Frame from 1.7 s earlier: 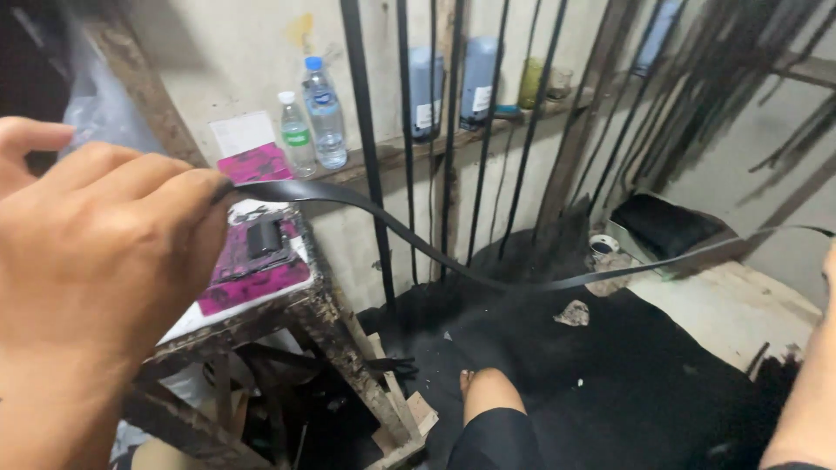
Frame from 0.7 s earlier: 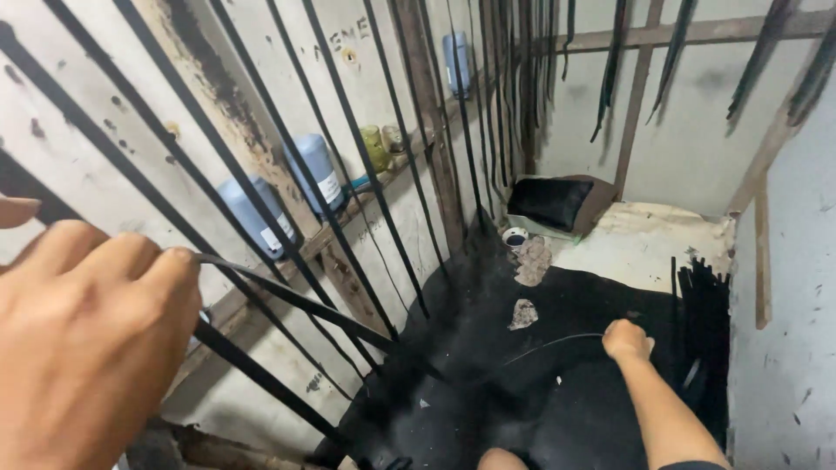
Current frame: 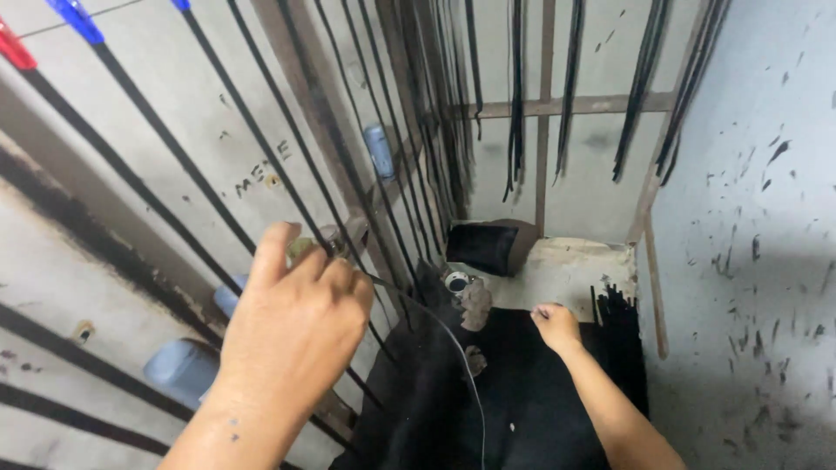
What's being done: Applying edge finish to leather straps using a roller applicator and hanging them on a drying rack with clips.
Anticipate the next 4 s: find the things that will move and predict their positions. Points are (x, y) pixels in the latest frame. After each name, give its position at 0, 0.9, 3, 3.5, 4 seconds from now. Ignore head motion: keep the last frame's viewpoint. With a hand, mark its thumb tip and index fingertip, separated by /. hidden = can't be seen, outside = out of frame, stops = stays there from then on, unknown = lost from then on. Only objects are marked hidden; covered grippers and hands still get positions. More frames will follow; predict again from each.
black leather strap: (479, 411) (522, 321) (657, 29) outside outside
left hand: (337, 283)/(340, 302) (473, 262)/(467, 265) (558, 132)/(559, 129) outside outside
right hand: (533, 312)/(533, 310) (486, 242)/(496, 255) outside outside outside

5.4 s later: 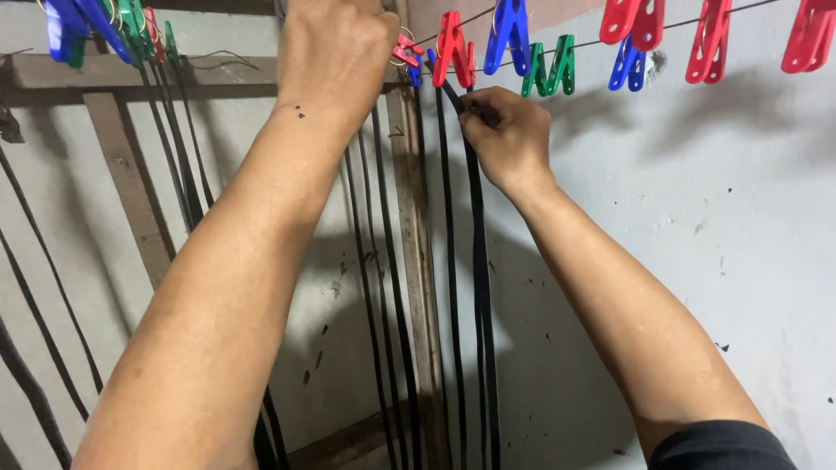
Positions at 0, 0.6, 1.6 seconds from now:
black leather strap: (482, 287) (474, 283) (450, 292)
red clothespin: (404, 51) (406, 53) (398, 28)
right hand: (468, 116)/(462, 103) (457, 109)/(447, 99) (437, 110)/(430, 85)

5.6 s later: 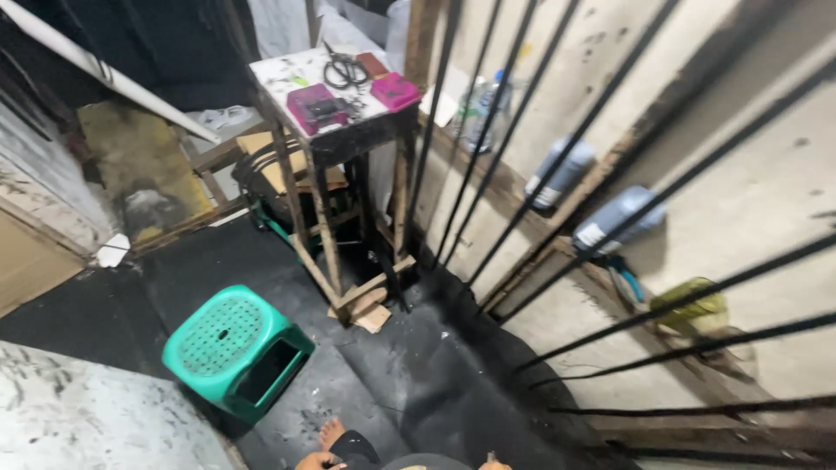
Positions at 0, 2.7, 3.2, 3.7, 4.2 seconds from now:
black leather strap: hidden (272, 146) (272, 152) (276, 157) (247, 162)
left hand: (346, 457)/(339, 460) (264, 217)/(258, 211) (262, 175)/(257, 170) (269, 183)/(265, 188) (259, 176)/(269, 178)

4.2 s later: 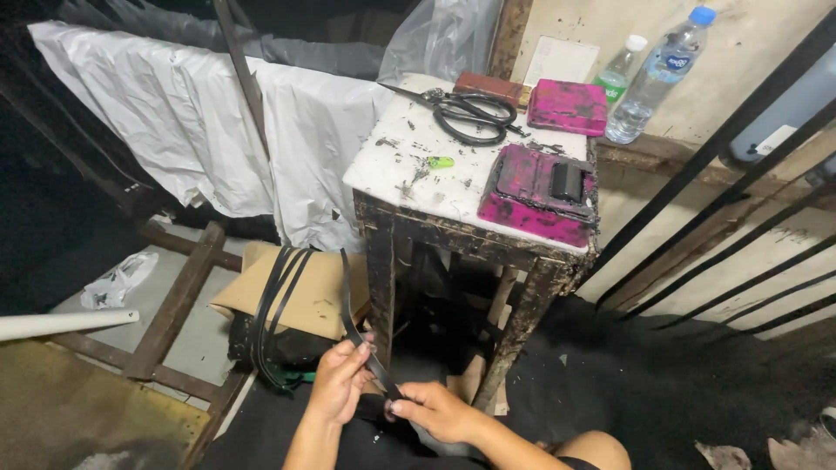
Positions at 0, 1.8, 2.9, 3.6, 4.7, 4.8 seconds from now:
black leather strap: (359, 342) (356, 369) (498, 374) (468, 322) (355, 88) (365, 87)
left hand: (367, 345)/(375, 339) (110, 306)/(125, 305) (491, 379)/(490, 382) (468, 331)/(474, 324) (379, 87)/(369, 80) (387, 86)/(381, 76)
right hand: (393, 404)/(389, 415) (633, 432)/(634, 429) (555, 383)/(583, 394) (611, 309)/(590, 313) (618, 153)/(616, 144) (600, 159)/(604, 151)

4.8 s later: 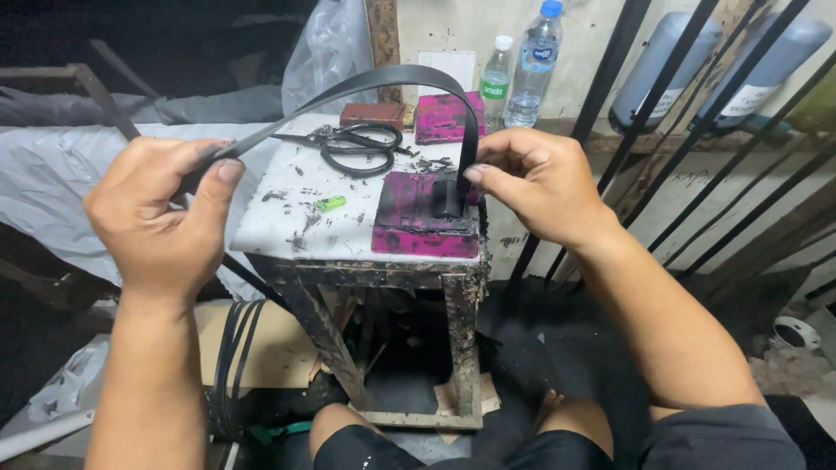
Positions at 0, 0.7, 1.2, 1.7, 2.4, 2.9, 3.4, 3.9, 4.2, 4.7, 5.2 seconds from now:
black leather strap: (216, 157) (251, 150) (210, 158) (141, 181) (120, 214) (242, 220) (241, 222) (248, 217) (264, 208) (275, 205) (291, 197)
left hand: (230, 155)/(223, 146) (264, 154)/(259, 143) (223, 159)/(214, 148) (162, 183)/(141, 163) (156, 209)/(153, 190) (377, 202)/(379, 174) (408, 199)/(412, 188) (422, 197)/(427, 185) (420, 199)/(426, 187) (419, 198)/(423, 188) (426, 201)/(427, 187)
right hand: (469, 172)/(471, 163) (461, 181)/(461, 169) (454, 180)/(454, 168) (441, 184)/(425, 175) (431, 194)/(419, 187) (435, 190)/(427, 187) (448, 191)/(439, 188) (478, 190)/(472, 189) (500, 189)/(498, 190) (556, 192)/(557, 194) (645, 202)/(639, 200)

